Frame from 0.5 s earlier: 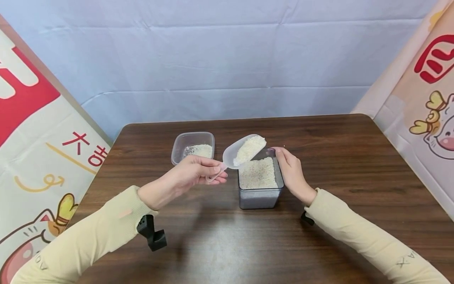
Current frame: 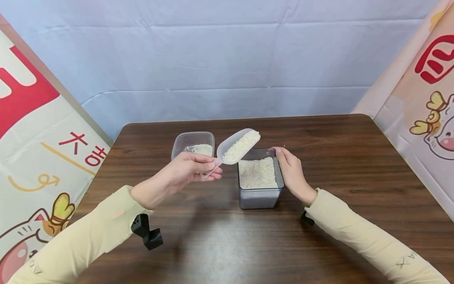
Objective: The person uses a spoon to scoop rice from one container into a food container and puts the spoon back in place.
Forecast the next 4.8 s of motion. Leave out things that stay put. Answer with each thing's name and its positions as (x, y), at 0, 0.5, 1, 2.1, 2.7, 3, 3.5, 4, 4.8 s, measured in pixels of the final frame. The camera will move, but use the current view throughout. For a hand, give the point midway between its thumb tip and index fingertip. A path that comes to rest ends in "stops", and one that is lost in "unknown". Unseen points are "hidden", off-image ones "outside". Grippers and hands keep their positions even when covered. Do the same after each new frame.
translucent plastic scoop: (235, 148) (223, 143) (210, 139) (191, 137) (186, 139) (185, 141) (184, 144) (184, 146) (184, 149)
left hand: (223, 165) (212, 161) (200, 159) (184, 154) (181, 155) (177, 155) stops

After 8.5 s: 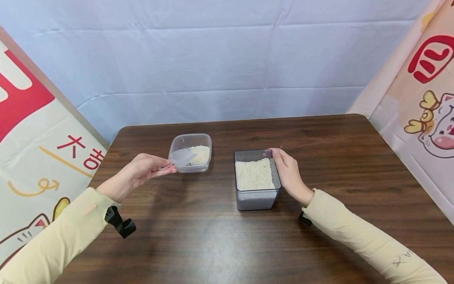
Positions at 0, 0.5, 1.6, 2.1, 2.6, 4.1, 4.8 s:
translucent plastic scoop: (182, 158) (182, 155) (191, 149) (196, 149) (202, 149) (223, 153) (233, 157)
left hand: (177, 164) (178, 164) (183, 162) (185, 163) (190, 161) (208, 161) (217, 163)

